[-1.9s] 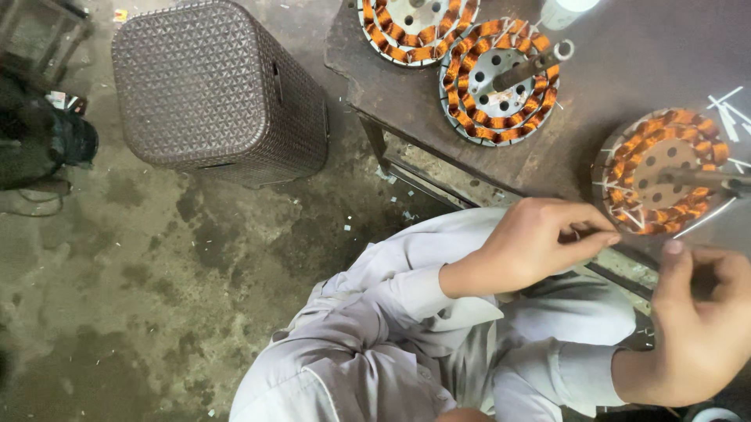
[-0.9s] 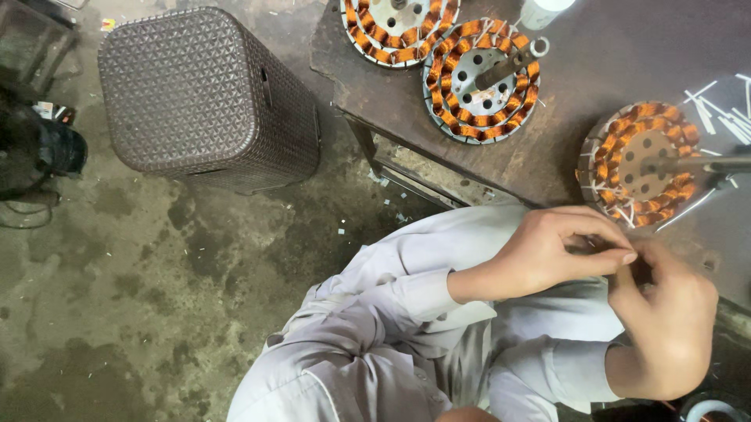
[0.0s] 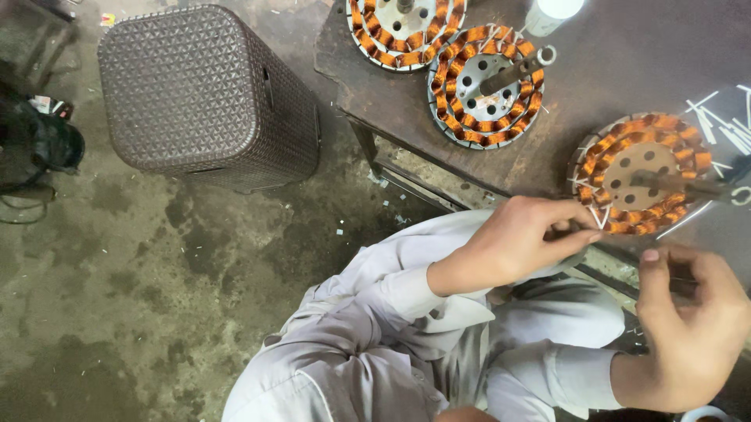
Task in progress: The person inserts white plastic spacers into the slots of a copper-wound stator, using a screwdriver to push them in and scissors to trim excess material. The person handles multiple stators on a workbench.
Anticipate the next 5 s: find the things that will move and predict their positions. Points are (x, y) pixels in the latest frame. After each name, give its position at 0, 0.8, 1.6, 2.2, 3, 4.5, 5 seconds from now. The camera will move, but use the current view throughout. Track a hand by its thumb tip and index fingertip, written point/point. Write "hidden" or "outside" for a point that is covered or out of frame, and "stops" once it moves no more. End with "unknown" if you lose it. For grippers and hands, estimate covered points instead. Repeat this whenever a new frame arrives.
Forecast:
copper-wound stator: (641, 175) (636, 191) stops
left hand: (598, 241)/(597, 226) (593, 265)/(595, 254) (588, 270)/(592, 263) (573, 282)/(579, 269) (572, 284)/(578, 276) (561, 266)/(562, 251) (554, 275)/(562, 267)
right hand: (647, 259)/(654, 262) (609, 273)/(617, 254) (598, 281)/(604, 269) (592, 269)/(605, 266) (570, 289)/(578, 284) (590, 279)/(596, 278) (573, 279)/(576, 271)

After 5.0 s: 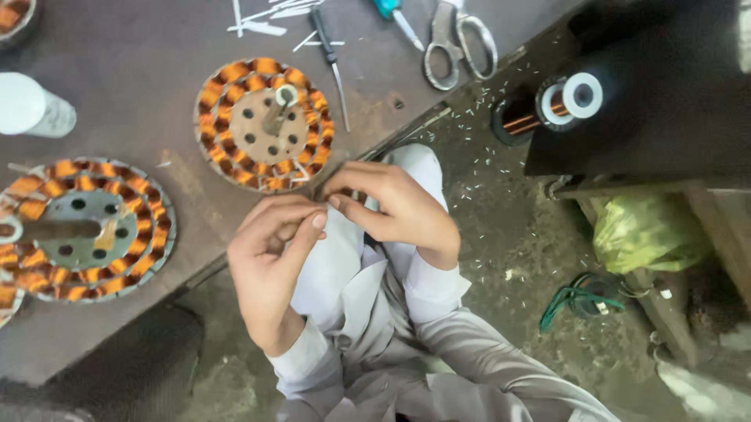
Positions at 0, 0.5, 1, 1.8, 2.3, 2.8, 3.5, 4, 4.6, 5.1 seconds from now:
large metal scissors: (452, 21) (452, 21) (452, 21) (452, 21) (452, 21) (451, 41) (452, 151) (365, 242) (370, 239) (372, 235)
left hand: (323, 222)/(319, 210) (292, 207)/(279, 187) (304, 192)/(305, 178) (308, 190)/(305, 181) (314, 188)/(310, 180) (322, 181)/(316, 173) (322, 181)/(316, 170) (320, 188)/(312, 174) stops
right hand: (334, 206)/(330, 198) (326, 200)/(328, 192) (332, 180)/(336, 174) (324, 186)/(330, 180) (379, 142)/(383, 138) (443, 84)/(456, 66) (394, 193)/(409, 204) (356, 283)/(360, 264) (359, 276)/(370, 266) (364, 273)/(369, 263)

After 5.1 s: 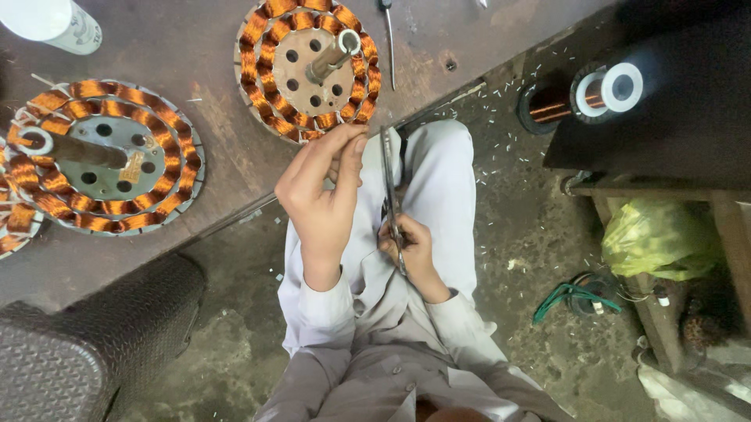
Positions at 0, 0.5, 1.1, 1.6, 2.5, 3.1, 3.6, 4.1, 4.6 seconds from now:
copper-wound stator: (307, 69) (307, 69) (307, 69) (307, 69) (309, 68) (309, 65) (310, 41) stops
large metal scissors: (392, 205) (485, 143) (514, 6) outside stops
left hand: (360, 142)/(354, 129) (335, 145)/(332, 121) (306, 171)/(286, 150) (279, 163)/(265, 135) (305, 154)/(298, 144) (302, 147)/(302, 135) (302, 120)/(298, 106) (312, 126)/(305, 102) (315, 133)/(306, 111)
right hand: (380, 242)/(385, 232) (438, 188)/(437, 180) outside/(543, 18) (297, 156)/(319, 154) (324, 139)/(328, 133) (320, 156)/(322, 149) (330, 120)/(333, 110) (333, 121)/(345, 115) (331, 108)/(340, 101)

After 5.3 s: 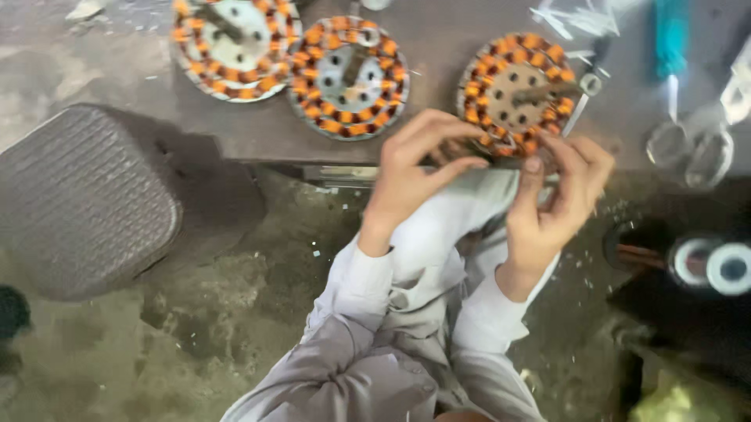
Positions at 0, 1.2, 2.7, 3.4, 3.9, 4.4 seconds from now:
copper-wound stator: (518, 96) (512, 104) (500, 95) stops
left hand: (477, 164)/(477, 132) (467, 152)/(456, 154) (466, 165)/(446, 131) (457, 172)/(426, 97) (449, 166)/(424, 96) (452, 168)/(421, 90)
right hand: (529, 154)/(540, 139) (518, 162)/(513, 169) (481, 165)/(477, 131) (481, 160)/(488, 118) (480, 143)/(482, 96) (476, 156)/(475, 113)

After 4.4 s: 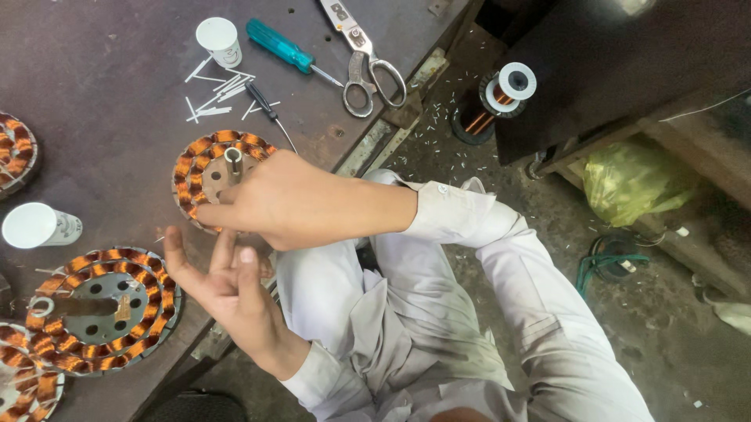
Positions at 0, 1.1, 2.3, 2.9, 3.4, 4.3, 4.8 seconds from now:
left hand: (250, 251)/(171, 231) (264, 240)/(184, 223) (260, 250)/(173, 227) (271, 243)/(175, 222) (264, 236)/(171, 214) stops
right hand: (249, 229)/(207, 214) (238, 234)/(191, 210) (265, 209)/(240, 198) (260, 209)/(228, 200) (268, 199)/(232, 197) (267, 213)/(240, 213) (269, 197)/(257, 191)

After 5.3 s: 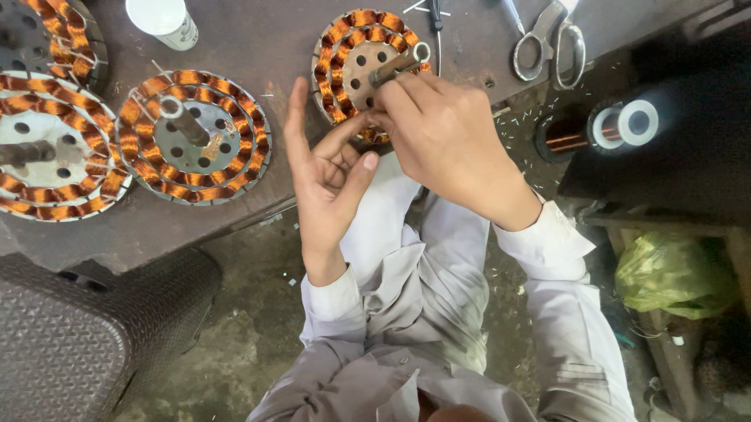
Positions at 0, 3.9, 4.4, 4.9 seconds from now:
copper-wound stator: (370, 75) outside outside hidden
right hand: (383, 119)/(388, 104) (442, 119)/(432, 122) (446, 115)/(436, 120) (470, 101)/(460, 110)

